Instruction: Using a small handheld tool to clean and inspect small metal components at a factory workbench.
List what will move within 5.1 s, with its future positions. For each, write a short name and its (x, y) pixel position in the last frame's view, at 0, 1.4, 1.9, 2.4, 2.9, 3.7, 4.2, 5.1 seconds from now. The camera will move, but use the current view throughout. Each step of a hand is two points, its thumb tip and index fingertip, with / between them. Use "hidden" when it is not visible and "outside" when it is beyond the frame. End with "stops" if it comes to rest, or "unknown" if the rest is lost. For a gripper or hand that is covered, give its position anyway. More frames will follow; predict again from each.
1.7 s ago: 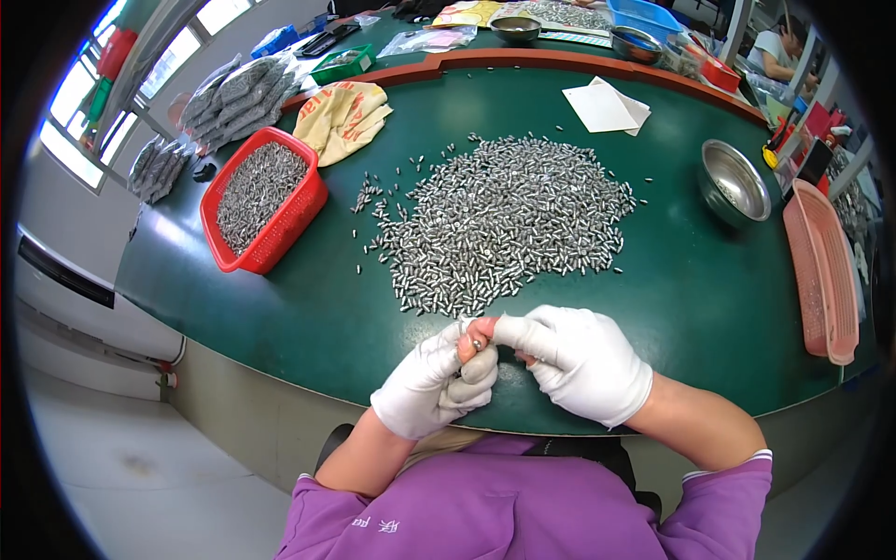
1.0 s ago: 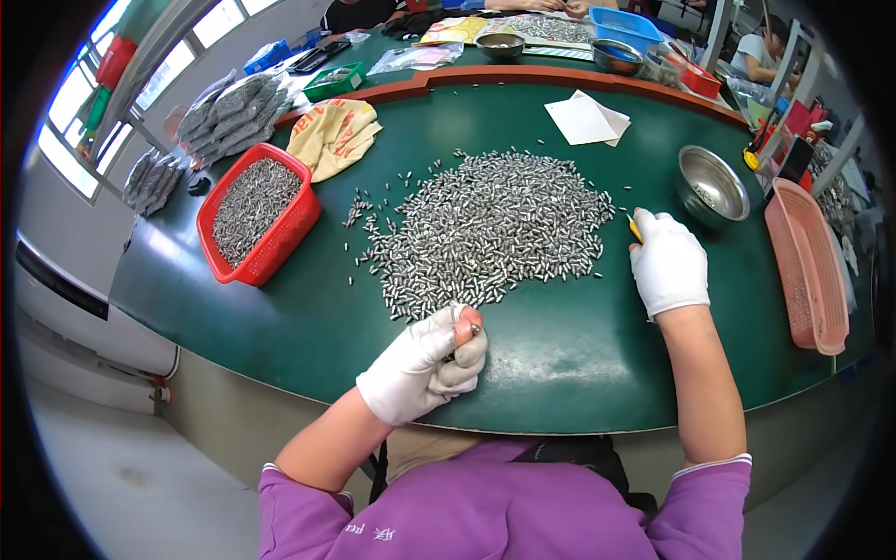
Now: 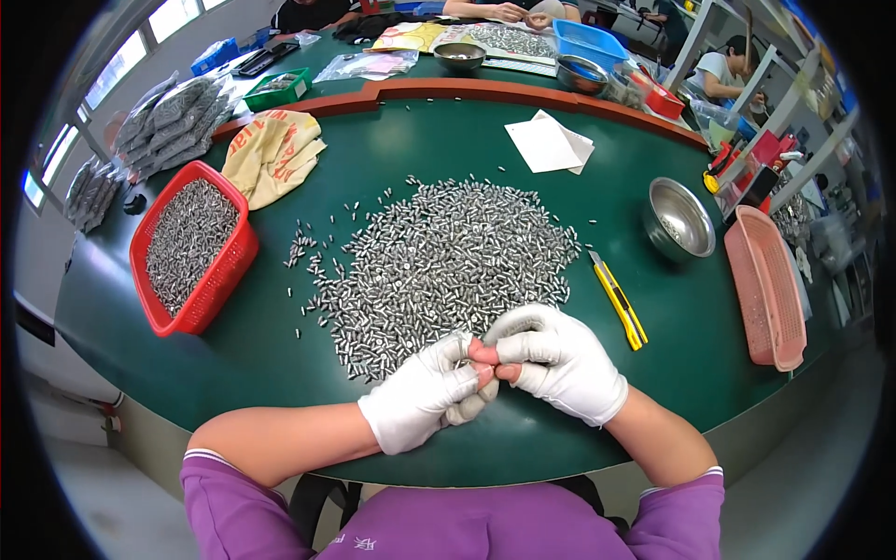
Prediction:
right hand: (495, 378)/(485, 357) (506, 362)/(507, 348) (502, 365)/(505, 351) (500, 370)/(506, 353) (526, 327)/(525, 321) (528, 328)/(525, 318) (548, 337)/(537, 336) (507, 368)/(508, 344)

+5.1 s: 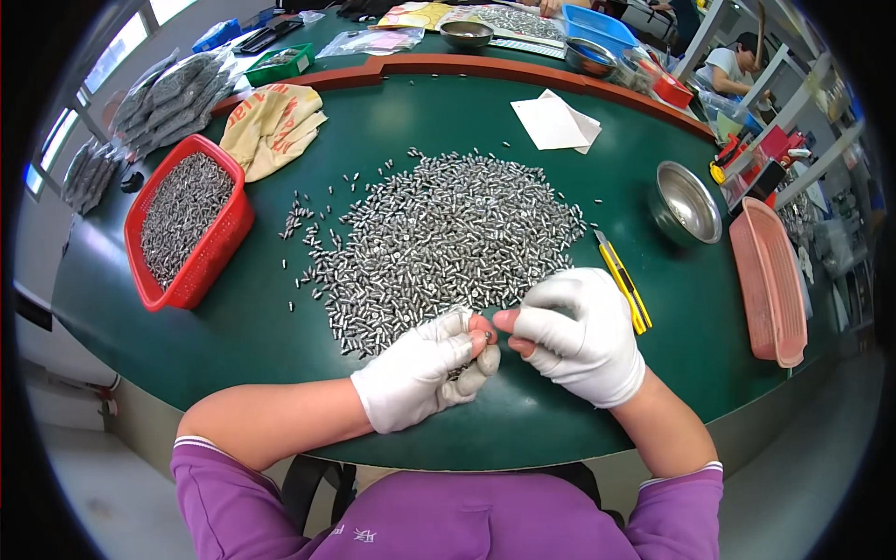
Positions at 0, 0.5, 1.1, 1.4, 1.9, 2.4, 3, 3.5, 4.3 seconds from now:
yellow utility knife: (624, 283) (624, 283) (624, 283) (624, 283) (606, 266) (625, 255) (512, 435) (451, 430) (450, 431)
left hand: (478, 337)/(484, 340) (481, 334)/(485, 337) (231, 139)/(234, 145) (176, 181)/(180, 178) (210, 252)/(207, 243) (411, 411)/(409, 408) (407, 408)/(407, 404) (406, 413)/(400, 412) (407, 411)/(401, 413)
right hand: (508, 345)/(509, 319) (515, 346)/(507, 329) (531, 296)/(528, 285) (535, 282)/(533, 272) (624, 286)/(637, 261) (637, 285)/(649, 275) (541, 479)/(532, 440) (493, 486)/(472, 438) (500, 484)/(478, 433)

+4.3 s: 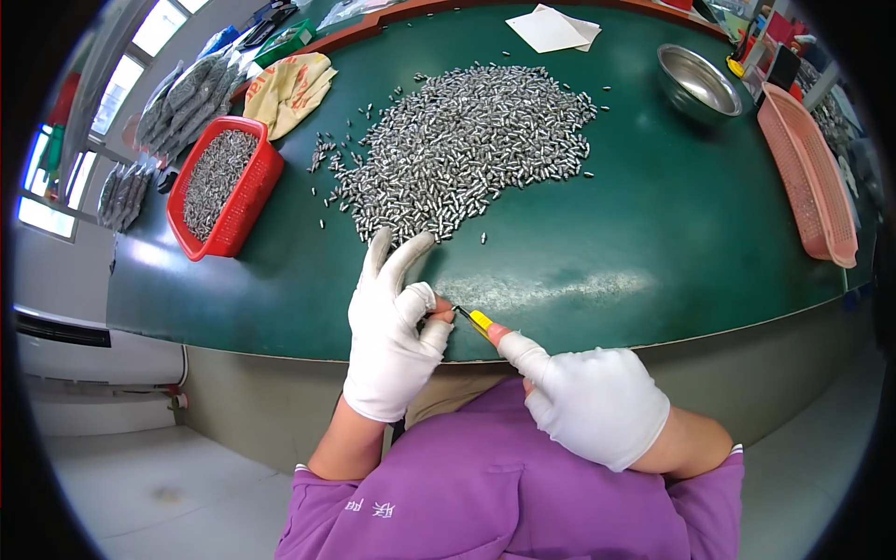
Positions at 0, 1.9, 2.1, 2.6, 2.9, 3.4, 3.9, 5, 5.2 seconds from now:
yellow utility knife: (484, 326) (657, 207) (657, 207) (657, 207) (657, 207) (657, 207) (657, 207) (634, 206) (668, 206)
small silver metal component: hidden hidden hidden hidden hidden (456, 274) (445, 286) (466, 317) (469, 312)
left hand: (440, 311)/(431, 309) (449, 268)/(451, 263) (448, 266)/(447, 269) (438, 267)/(439, 269) (441, 269)/(439, 270) (446, 271)/(444, 275) (443, 288)/(435, 288) (453, 319)/(453, 314) (460, 315)/(458, 310)
right hand: (540, 383)/(510, 323) (470, 280)/(469, 257) (466, 280)/(465, 257) (464, 282)/(459, 259) (465, 283)/(464, 258) (470, 284)/(469, 258) (482, 250)/(486, 231) (647, 231)/(651, 193) (675, 248)/(678, 206)

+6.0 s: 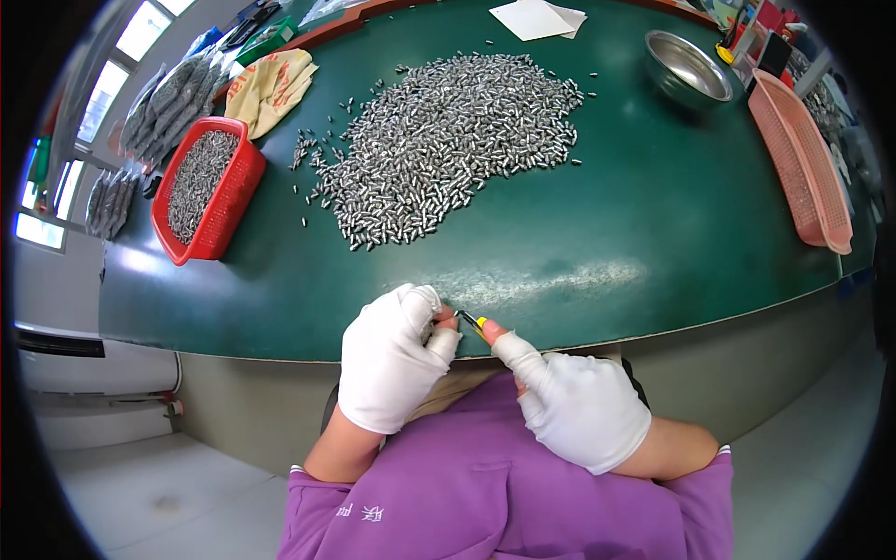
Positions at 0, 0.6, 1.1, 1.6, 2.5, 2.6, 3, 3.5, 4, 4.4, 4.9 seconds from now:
yellow utility knife: (484, 329) (481, 328) (480, 324) (633, 178) (643, 210) stops
small silver metal component: (455, 315) (455, 316) (458, 316) (402, 292) hidden hidden hidden hidden hidden hidden hidden
left hand: (440, 322)/(432, 319) (448, 327)/(435, 326) (449, 327)/(438, 327) (408, 297)/(400, 293) (399, 256)/(404, 247) (423, 252)/(426, 249) (425, 249)/(432, 251) (406, 246)/(420, 248) stops
right hand: (525, 387)/(494, 321) (529, 389)/(494, 322) (533, 388)/(491, 321) (665, 246)/(639, 184) (476, 210)/(475, 200) (463, 229)/(462, 213) (449, 247)/(442, 229) (452, 253)/(442, 236) (463, 231)/(452, 215) (459, 228)/(449, 214) (466, 235)/(447, 219)

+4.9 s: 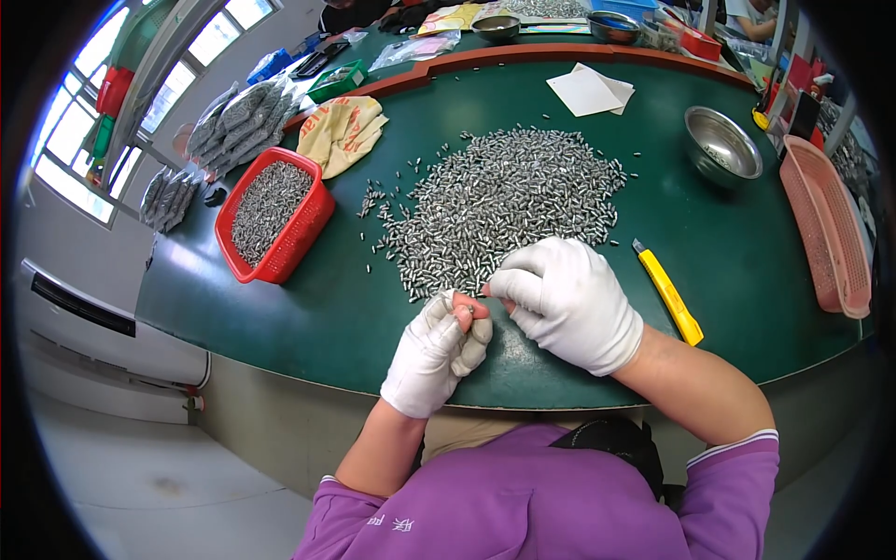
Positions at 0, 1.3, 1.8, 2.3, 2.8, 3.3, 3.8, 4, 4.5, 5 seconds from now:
left hand: (462, 307)/(474, 309) (457, 305)/(471, 308) (457, 306)/(470, 309) (461, 308)/(469, 309) (465, 315)/(474, 312) (481, 317)/(487, 301) (471, 311)/(484, 306) (465, 310)/(482, 307) stops
right hand: (514, 303)/(500, 289) (515, 299)/(518, 289) (516, 296)/(521, 287) (511, 291)/(508, 280) (501, 305)/(494, 287) (492, 325)/(486, 300) (496, 319)/(488, 300) (498, 320)/(487, 302) (522, 282)/(513, 275) (532, 281)/(531, 271)

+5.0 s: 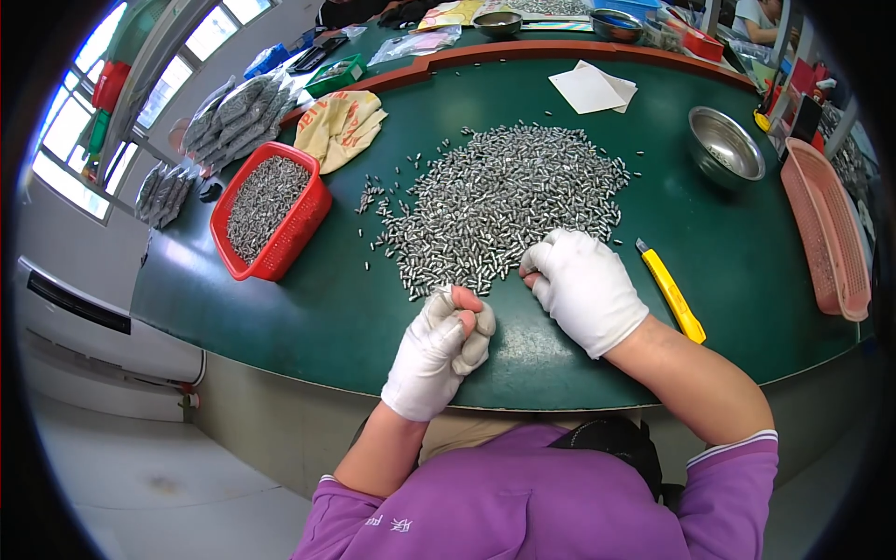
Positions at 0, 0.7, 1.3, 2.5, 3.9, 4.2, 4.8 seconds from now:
yellow utility knife: (672, 291) (672, 291) (672, 291) (672, 291) (665, 285) (678, 324) (529, 385)
small silver metal component: hidden hidden hidden (483, 317) (498, 357) stops
left hand: (464, 314)/(475, 300) (474, 310)/(478, 304) (454, 306)/(462, 301) (479, 321)/(479, 309) (491, 361)/(485, 355) (490, 360)/(488, 352) (487, 368)/(483, 364)
right hand: (533, 280)/(533, 270) (498, 316)/(490, 303) (520, 285)/(506, 277) (490, 323)/(490, 303) (666, 312)/(684, 286) (672, 349)/(680, 333) (562, 434)/(540, 379)

